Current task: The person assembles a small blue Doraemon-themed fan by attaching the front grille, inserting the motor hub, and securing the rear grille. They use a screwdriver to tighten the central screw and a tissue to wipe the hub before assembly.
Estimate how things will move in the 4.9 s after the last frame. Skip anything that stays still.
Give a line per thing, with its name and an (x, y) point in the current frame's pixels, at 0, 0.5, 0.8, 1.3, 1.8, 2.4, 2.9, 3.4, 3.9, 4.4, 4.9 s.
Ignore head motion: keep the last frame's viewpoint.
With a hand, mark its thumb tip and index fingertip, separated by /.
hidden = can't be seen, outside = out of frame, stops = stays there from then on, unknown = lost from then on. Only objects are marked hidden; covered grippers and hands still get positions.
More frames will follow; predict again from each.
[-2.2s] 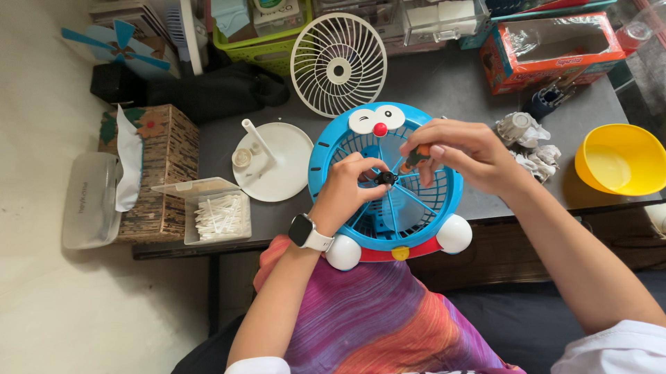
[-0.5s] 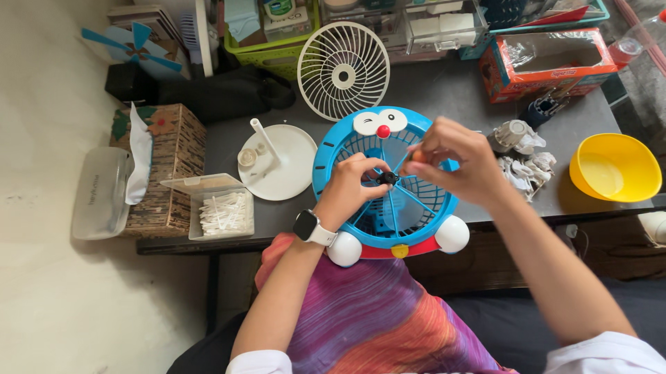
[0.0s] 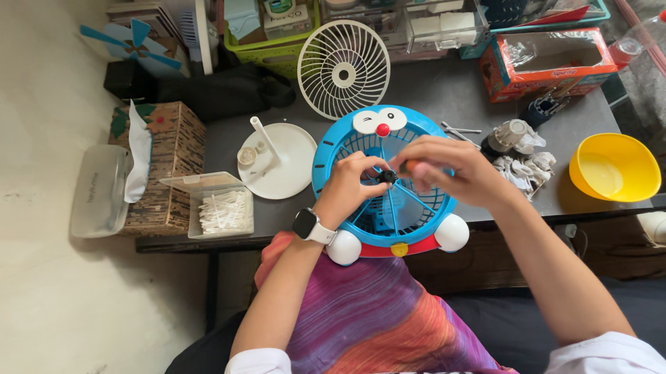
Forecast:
orange and dark green screwdriver: (406, 168) (424, 150) (419, 153) (424, 160) (409, 155) (410, 156) (403, 162) (426, 156) (413, 157) (425, 166) (417, 160)
right hand: (413, 170)/(399, 161) (419, 134)/(436, 130) (427, 149)/(412, 143) (403, 157)/(409, 152) (407, 158)/(402, 149) (421, 152)/(402, 149) (404, 165)/(391, 157) (408, 147)/(427, 148) (415, 157)/(401, 153) (413, 148)/(422, 150) (421, 174)/(411, 158)

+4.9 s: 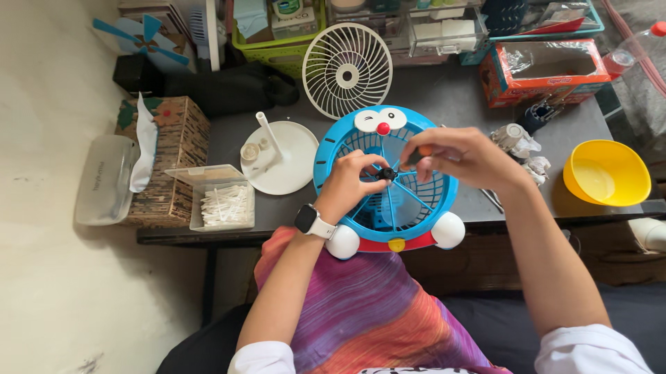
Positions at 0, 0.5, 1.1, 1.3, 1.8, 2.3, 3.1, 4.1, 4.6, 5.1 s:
orange and dark green screwdriver: (415, 157) (418, 157) (414, 153) (418, 146) (418, 142) (409, 147) (420, 146) (413, 143) (420, 144) (415, 147)
right hand: (419, 170)/(410, 154) (407, 138)/(424, 150) (421, 151)/(406, 144) (414, 135)/(422, 129) (405, 133)/(401, 130) (412, 144)/(406, 138) (436, 139)/(413, 133) (422, 137)/(400, 130) (417, 136)/(427, 130) (400, 150)/(393, 138)

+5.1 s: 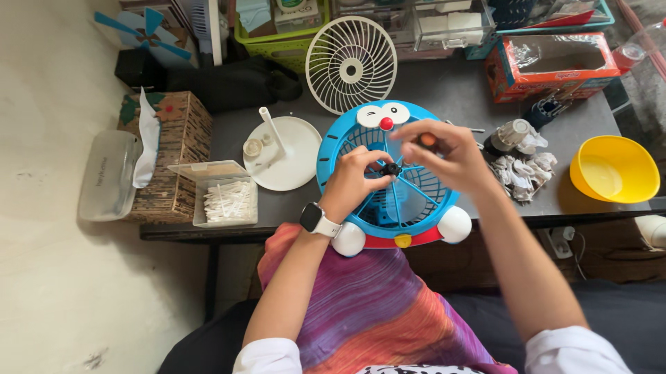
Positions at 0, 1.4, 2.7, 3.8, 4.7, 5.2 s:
orange and dark green screwdriver: (420, 145) (408, 154) (420, 143) (427, 144) (424, 147) (439, 148)
right hand: (405, 148)/(398, 136) (418, 157)/(400, 146) (422, 144)/(423, 128) (420, 141)/(428, 135) (433, 146)/(417, 135) (432, 129)/(451, 143)

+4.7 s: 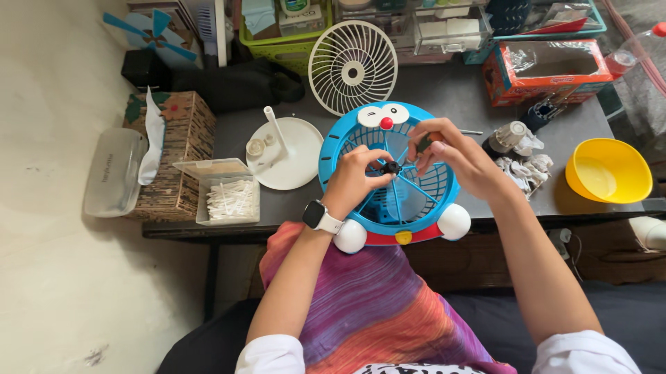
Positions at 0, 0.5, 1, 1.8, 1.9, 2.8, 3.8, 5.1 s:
orange and dark green screwdriver: (423, 145) (437, 146) (428, 134) (405, 142) (404, 143) (398, 147) (397, 133) (397, 139)
left hand: (393, 178)/(391, 161) (393, 177)/(391, 160) (388, 177)/(386, 160) (387, 177)/(386, 161) (387, 177)/(386, 161) (387, 177)/(385, 160) (392, 156)/(389, 138) (392, 160)/(394, 145)
right hand: (431, 144)/(416, 134) (431, 128)/(448, 142) (438, 131)/(435, 116) (398, 150)/(401, 129) (398, 150)/(400, 129) (393, 159)/(388, 134) (370, 138)/(412, 132) (385, 154)/(396, 121)

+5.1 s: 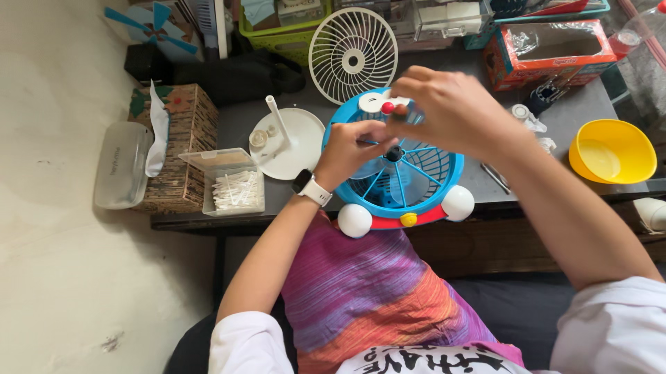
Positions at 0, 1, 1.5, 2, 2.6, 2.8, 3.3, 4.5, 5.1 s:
orange and dark green screwdriver: (396, 121) (397, 123) (388, 126) (383, 124) (384, 129) (383, 131) (403, 112) (417, 126) (418, 133)
left hand: (393, 144)/(395, 129) (399, 149)/(390, 126) (395, 142)/(394, 126) (392, 145)/(386, 133) (394, 146)/(387, 139) (389, 148)/(386, 139) (396, 158)/(388, 136) (396, 164)/(393, 149) (396, 165)/(393, 149)
right hand: (384, 136)/(395, 102) (375, 126)/(405, 116) (389, 135)/(373, 120) (366, 118)/(388, 117) (390, 140)/(377, 123) (385, 142)/(378, 123) (408, 119)/(406, 87) (418, 139)/(410, 108) (415, 146)/(416, 120)

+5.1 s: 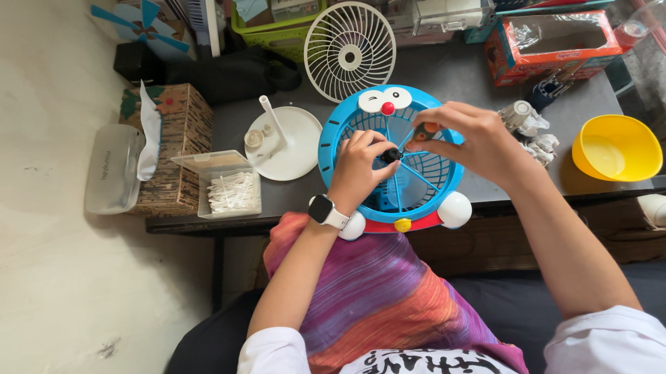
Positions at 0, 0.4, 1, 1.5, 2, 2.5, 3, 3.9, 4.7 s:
orange and dark green screwdriver: (421, 135) (425, 124) (427, 125) (423, 118) (423, 122) (433, 129) (428, 128) (593, 144) (472, 169)
left hand: (398, 166)/(395, 150) (397, 167)/(394, 151) (423, 155)/(418, 128) (418, 150)/(413, 127) (419, 148)/(414, 132) (418, 155)/(416, 138) (420, 153)/(421, 139) (399, 165)/(396, 149) (328, 103)/(332, 115)
right hand: (418, 149)/(419, 122) (410, 107)/(434, 121) (404, 129)/(411, 105) (423, 131)/(423, 108) (411, 126)/(427, 97) (415, 122)/(448, 125) (426, 138)/(424, 116) (637, 116)/(622, 146) (472, 182)/(482, 173)

